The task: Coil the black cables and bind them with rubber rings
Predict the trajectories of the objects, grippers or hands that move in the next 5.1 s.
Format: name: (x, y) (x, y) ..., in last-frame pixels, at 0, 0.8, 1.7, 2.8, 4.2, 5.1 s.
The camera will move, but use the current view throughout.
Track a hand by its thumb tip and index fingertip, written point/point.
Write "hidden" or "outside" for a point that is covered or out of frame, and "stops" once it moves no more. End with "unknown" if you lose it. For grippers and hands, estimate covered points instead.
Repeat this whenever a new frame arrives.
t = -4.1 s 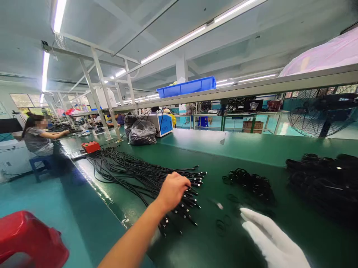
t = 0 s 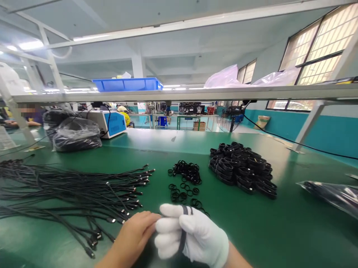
black cable: (184, 227) (166, 259) (171, 233) (170, 254) hidden (167, 252)
left hand: (158, 222)/(163, 227) (159, 255)/(157, 255) (156, 260)/(159, 266) (164, 246)/(162, 240) unknown
right hand: (189, 226)/(170, 219) outside (160, 227)/(157, 217) (167, 266)/outside unknown

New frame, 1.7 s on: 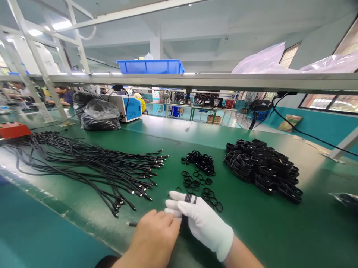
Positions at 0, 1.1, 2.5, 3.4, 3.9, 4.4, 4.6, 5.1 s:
black cable: (186, 210) (187, 227) hidden (184, 224) (185, 220) (182, 220) (179, 219) (183, 215)
left hand: (170, 229)/(173, 234) (182, 219)/(178, 214) unknown
right hand: (179, 203)/(173, 194) (185, 235)/(167, 249) unknown

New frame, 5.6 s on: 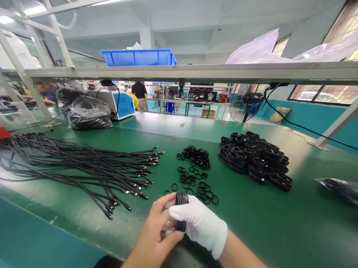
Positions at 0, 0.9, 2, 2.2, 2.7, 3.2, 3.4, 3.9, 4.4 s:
black cable: (181, 210) (183, 213) (193, 196) (189, 198) (186, 204) (179, 209) (180, 212) (183, 205) (198, 207)
black rubber ring: hidden hidden (174, 204) (176, 207) (176, 214) (180, 215) (185, 225) (175, 207) (187, 211)
left hand: (177, 227)/(181, 221) (174, 204)/(172, 211) (174, 202)/(170, 209) (179, 202)/(173, 212) (168, 218)/(170, 222) (175, 231)/(183, 202) (179, 232)/(180, 210) (171, 208)/(172, 219) (177, 214)/(180, 216)
right hand: (169, 216)/(167, 213) (171, 224)/(166, 218) (180, 199)/(181, 187) (180, 205)/(180, 195) (182, 212)/(178, 200) (168, 233)/(177, 185) (170, 231)/(179, 182) (179, 226)/(178, 206) (198, 239)/(181, 203)

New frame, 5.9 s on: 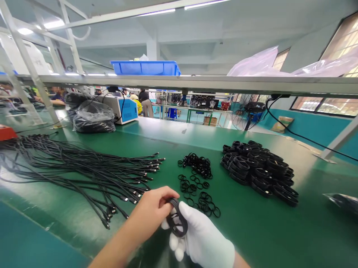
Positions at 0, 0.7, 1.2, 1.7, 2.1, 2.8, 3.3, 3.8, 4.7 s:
left hand: (169, 206)/(180, 200) (176, 198)/(174, 203) (180, 213)/(173, 219) (169, 210)/(173, 208) (165, 213)/(176, 210) (166, 206)/(175, 200) (164, 207)/(176, 206) (168, 212)/(172, 213) (170, 218)/(179, 200)
right hand: (183, 199)/(166, 212) (168, 226)/(170, 211) (168, 230)/(173, 216) (169, 233)/(167, 213) (168, 248)/(164, 218) (172, 227)/(165, 213) (169, 242)/(164, 213) (171, 230)/(168, 211) (186, 215)/(162, 230)

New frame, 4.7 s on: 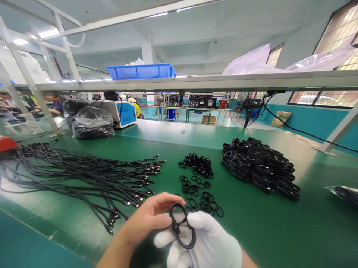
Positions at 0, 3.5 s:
left hand: (173, 220)/(180, 202) (169, 229)/(172, 229)
right hand: (188, 216)/(165, 233) (169, 253)/outside

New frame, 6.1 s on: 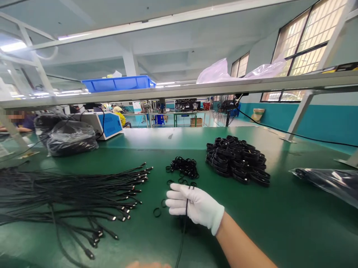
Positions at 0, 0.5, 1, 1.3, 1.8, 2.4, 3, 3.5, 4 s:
black cable: (186, 210) (177, 229) (176, 213) (172, 244) (175, 213) (168, 237) (167, 228) (162, 250) (165, 252)
right hand: (182, 185)/(174, 186) (173, 235)/(149, 229) (171, 207)/(161, 202) (168, 255)/(144, 254) (168, 206)/(161, 199) (164, 235)/(148, 234) (155, 224)/(151, 220) (150, 250)/(140, 261) (162, 257)/outside

